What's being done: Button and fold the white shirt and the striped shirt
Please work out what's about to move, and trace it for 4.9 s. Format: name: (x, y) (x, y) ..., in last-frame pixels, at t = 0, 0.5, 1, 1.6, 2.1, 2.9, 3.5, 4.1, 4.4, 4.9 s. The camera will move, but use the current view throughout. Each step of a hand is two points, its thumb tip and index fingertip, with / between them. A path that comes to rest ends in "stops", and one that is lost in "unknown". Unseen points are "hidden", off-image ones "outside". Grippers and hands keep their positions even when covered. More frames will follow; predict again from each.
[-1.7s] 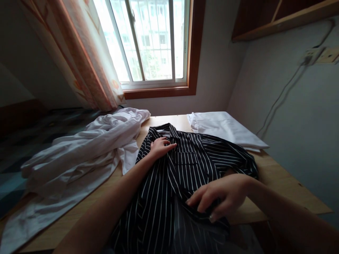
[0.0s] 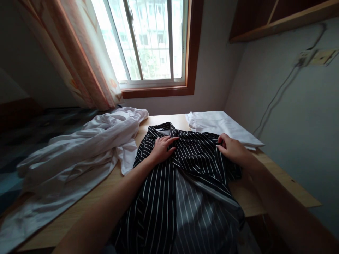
black shirt with white stripes: (179, 180) (179, 180) (180, 180) (180, 178) (180, 178) (180, 179) (184, 187) (184, 187) (185, 180) (185, 178)
left hand: (175, 148)/(178, 139) (166, 138)/(168, 137) (168, 144)/(166, 139) (169, 144)/(166, 139) (170, 145)/(168, 140) (171, 146)/(170, 137) (174, 163)/(173, 138) (178, 138)/(171, 141) (178, 133)/(174, 137) (176, 133)/(176, 133)
right hand: (218, 146)/(217, 143) (225, 142)/(224, 138) (231, 155)/(231, 153) (250, 127)/(248, 120) (231, 137)/(229, 133) (218, 138)/(219, 139) (229, 138)/(230, 141) (203, 138)/(201, 139) (204, 142)/(204, 141) (207, 139)/(207, 141)

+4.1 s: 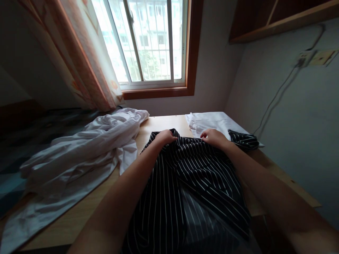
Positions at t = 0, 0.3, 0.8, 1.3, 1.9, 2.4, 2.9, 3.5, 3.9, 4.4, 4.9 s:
black shirt with white stripes: (184, 188) (185, 180) (185, 179) (185, 177) stops
left hand: (178, 139)/(172, 141) (178, 134)/(174, 138) (176, 133)/(176, 134) (173, 133)/(175, 132) (176, 137)/(173, 140) (174, 139)/(173, 139) (174, 136)/(173, 136) stops
right hand: (203, 139)/(201, 140) (204, 143)/(204, 142) (207, 140)/(207, 142) (210, 131)/(209, 131) (217, 132)/(216, 133) (221, 140)/(222, 141) (223, 132)/(222, 132) (223, 133)/(225, 134) (223, 133)/(225, 134) (224, 133)/(227, 136) (201, 139)/(197, 135)

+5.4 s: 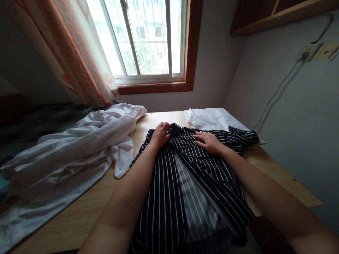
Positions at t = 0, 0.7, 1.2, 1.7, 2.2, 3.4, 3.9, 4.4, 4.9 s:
black shirt with white stripes: (185, 174) (184, 176) (182, 177) (182, 178) (181, 178) (180, 180) (179, 178) (179, 175) (189, 187)
left hand: (169, 134)/(171, 129) (189, 155)/(185, 144) (186, 161)/(186, 148) (187, 163)/(187, 150) (158, 143)/(160, 140) (156, 135)/(155, 136) (157, 134)/(155, 135) (160, 133)/(158, 133) (171, 142)/(169, 143)
right hand: (194, 142)/(192, 136) (194, 142)/(192, 136) (194, 144)/(192, 137) (189, 146)/(184, 139) (186, 149)/(182, 143) (188, 149)/(185, 148) (184, 145)/(182, 143) (191, 128)/(191, 128) (206, 133)/(207, 134)

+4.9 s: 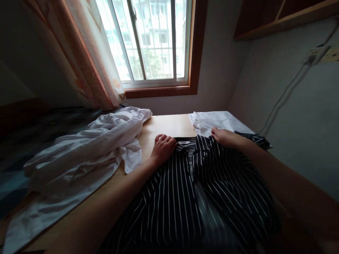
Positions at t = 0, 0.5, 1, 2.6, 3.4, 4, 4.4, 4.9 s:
black shirt with white stripes: (195, 189) (192, 179) (191, 179) (193, 182) (189, 183) (186, 184) stops
left hand: (177, 144)/(175, 145) (170, 138)/(169, 139) (169, 138)/(168, 139) (151, 180)/(146, 180) (125, 144)/(119, 148) (163, 147)/(162, 148) (175, 143)/(176, 140) (174, 142)/(175, 138)
right hand: (212, 135)/(212, 136) (199, 132)/(198, 130) (191, 142)/(188, 144) (185, 142)/(185, 139) (188, 140)/(186, 139) stops

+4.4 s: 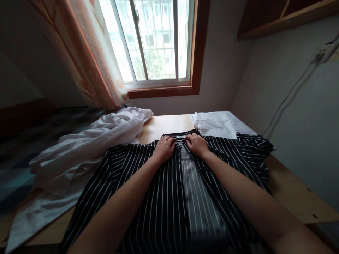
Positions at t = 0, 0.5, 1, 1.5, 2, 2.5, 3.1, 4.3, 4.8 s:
right hand: (187, 140)/(186, 139) (188, 141)/(185, 140) (186, 142)/(184, 140) (184, 135)/(181, 135) (182, 142)/(181, 141) (183, 143)/(180, 140) (181, 144)/(181, 144) (184, 145)/(181, 143) (183, 143)/(180, 141)

